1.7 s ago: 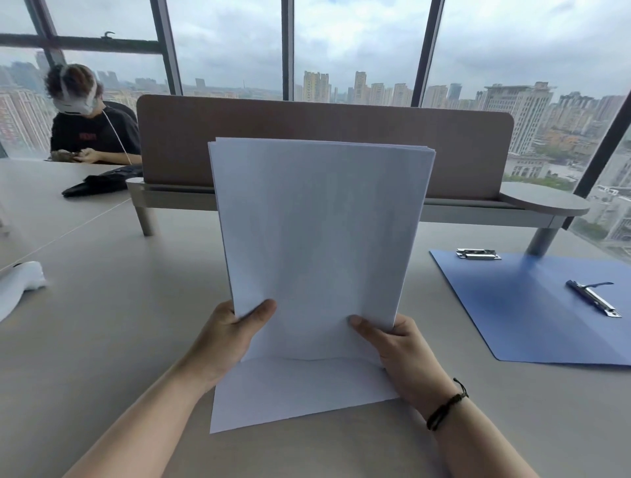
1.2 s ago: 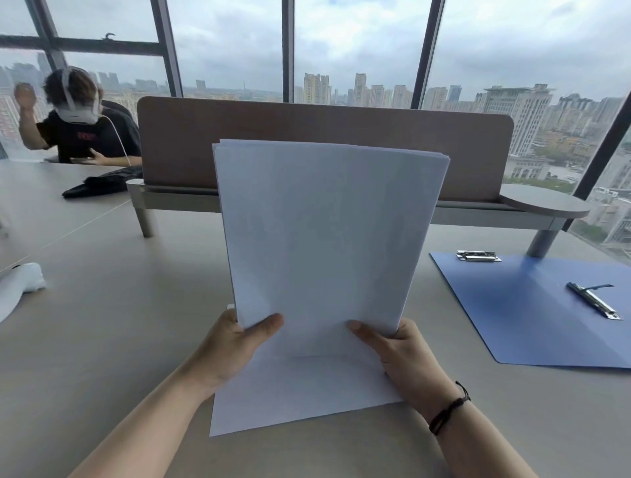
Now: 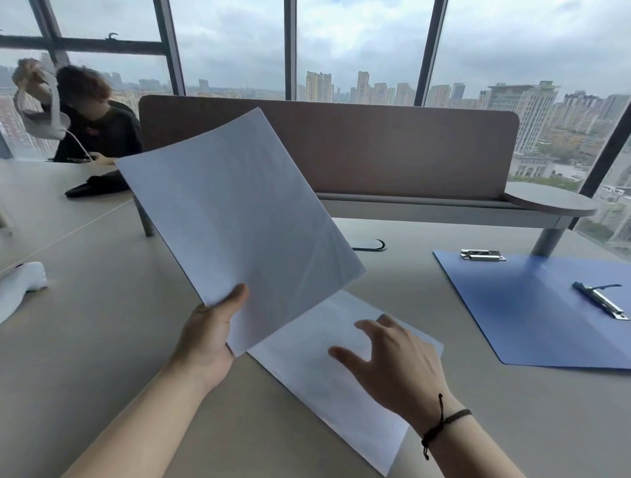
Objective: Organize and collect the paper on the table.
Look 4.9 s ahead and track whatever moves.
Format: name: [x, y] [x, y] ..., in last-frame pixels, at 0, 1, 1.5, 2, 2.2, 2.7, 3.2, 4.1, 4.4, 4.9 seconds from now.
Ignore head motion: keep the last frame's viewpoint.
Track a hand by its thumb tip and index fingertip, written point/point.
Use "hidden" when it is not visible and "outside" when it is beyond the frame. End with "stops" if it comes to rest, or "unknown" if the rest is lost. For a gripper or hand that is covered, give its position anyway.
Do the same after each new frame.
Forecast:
stack of white paper: [246, 229] [289, 256] [291, 258] [307, 265] [321, 265] [317, 256] [327, 265] [327, 278] stops
single white paper sheet: [343, 367] [330, 400] [342, 351] hidden hidden hidden hidden hidden hidden hidden
left hand: [245, 287]/[255, 275] [270, 304]/[274, 291] [266, 306]/[272, 291] [279, 316]/[278, 300] [284, 317]/[282, 304] [274, 298]/[252, 274] [281, 284]/[279, 265] [263, 174]/[285, 147] [263, 170]/[285, 149] [268, 181]/[286, 155]
right hand: [330, 343]/[355, 316] [369, 367]/[392, 342] [391, 320]/[371, 310] [385, 303]/[367, 295] [373, 306]/[361, 296] [369, 308]/[360, 302] [366, 301]/[355, 300] [411, 185]/[406, 157] [406, 172]/[410, 165] [398, 208]/[380, 197]

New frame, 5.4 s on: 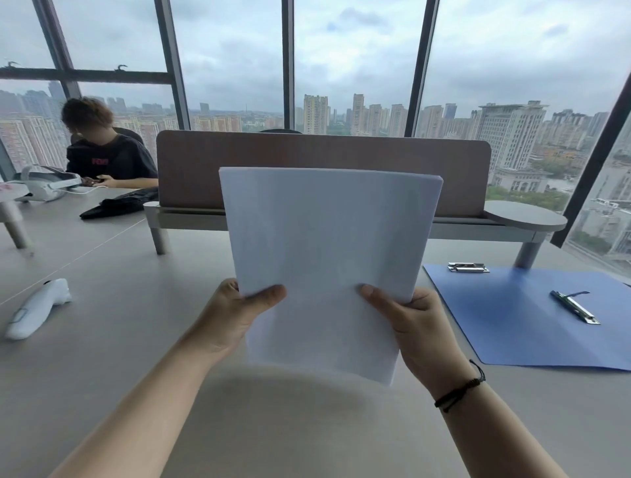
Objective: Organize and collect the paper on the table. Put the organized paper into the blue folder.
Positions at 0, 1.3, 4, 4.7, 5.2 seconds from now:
stack of white paper: [325, 272] [331, 287] [524, 318] [354, 327] [352, 342]
blue folder with metal clips: [541, 312] [541, 312] [413, 337] [274, 368] [295, 364]
left hand: [287, 295]/[292, 272] [295, 352]/[298, 328] [449, 353]/[438, 316] [275, 338]/[278, 342] [302, 308]/[314, 304]
right hand: [365, 293]/[357, 298] [355, 343]/[356, 343] [567, 332]/[556, 340] [390, 332]/[384, 341] [391, 338]/[379, 345]

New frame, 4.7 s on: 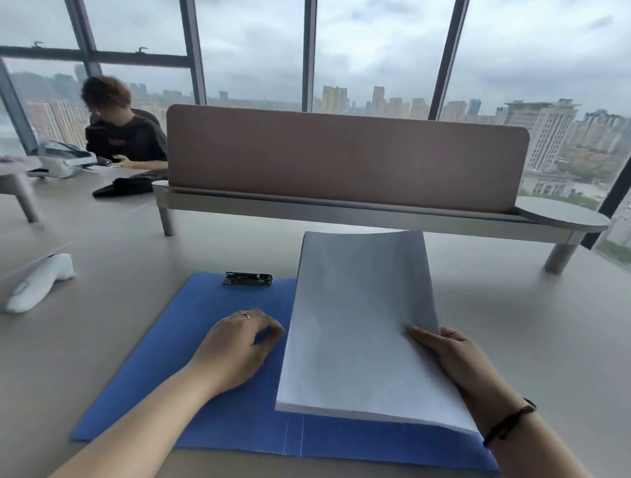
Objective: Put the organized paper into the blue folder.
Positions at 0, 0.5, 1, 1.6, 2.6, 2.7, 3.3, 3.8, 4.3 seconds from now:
stack of white paper: [365, 323] [361, 340] [364, 348] [405, 352] [403, 354] [398, 355] [403, 347] [407, 344] [405, 342]
blue folder with metal clips: [276, 360] [302, 358] stops
left hand: [279, 329]/[282, 333] [310, 299]/[322, 295] [310, 302]/[322, 301] [310, 329]/[316, 316] [317, 307]/[318, 300] stops
right hand: [406, 331]/[398, 341] [406, 338]/[392, 345] [404, 345]/[393, 354] [445, 347]/[441, 356] [443, 347]/[439, 355] [439, 348]/[434, 356] [441, 343]/[435, 353] stops

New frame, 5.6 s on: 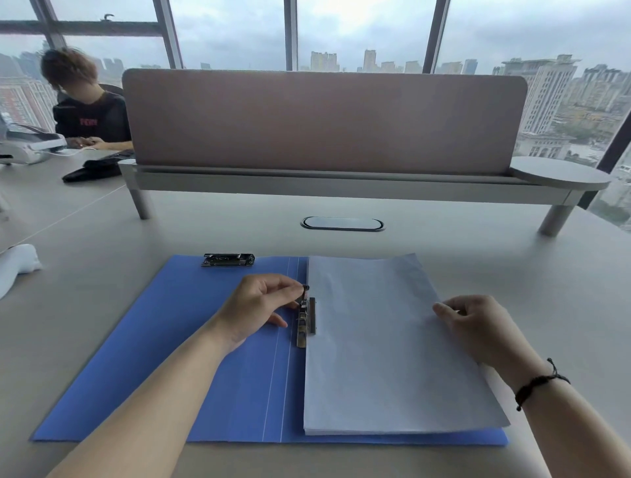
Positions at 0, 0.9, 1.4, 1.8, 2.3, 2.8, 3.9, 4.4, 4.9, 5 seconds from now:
blue folder with metal clips: [284, 340] [284, 340] [284, 340] [284, 340] [284, 340] [274, 348] [391, 342] [385, 343] stops
left hand: [301, 287]/[307, 296] [310, 332]/[306, 315] [310, 349]/[314, 284] [307, 348]/[311, 288] [231, 311]/[196, 285] [202, 303]/[178, 277] [402, 313]/[389, 287] [364, 317]/[354, 291] [340, 309]/[341, 293] [329, 311]/[336, 295]
right hand: [436, 305]/[432, 321] [340, 355]/[342, 314] [342, 358]/[341, 315] [341, 360]/[339, 312] [342, 363]/[341, 314] [337, 365]/[338, 315] unknown

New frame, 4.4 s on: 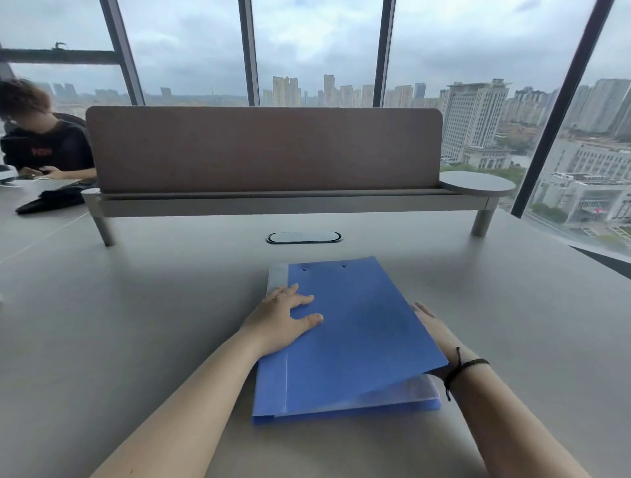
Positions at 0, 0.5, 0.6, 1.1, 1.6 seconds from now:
blue folder with metal clips: [340, 335] [338, 336] [337, 336] [429, 328] [534, 298]
left hand: [322, 315]/[314, 294] [301, 311]/[302, 297] [292, 314]/[298, 299] [378, 306]/[380, 292] [500, 282]/[490, 269]
right hand: [384, 333]/[371, 308] [307, 328]/[323, 308] [306, 331]/[324, 305] [397, 312]/[401, 295] [505, 276]/[508, 269]

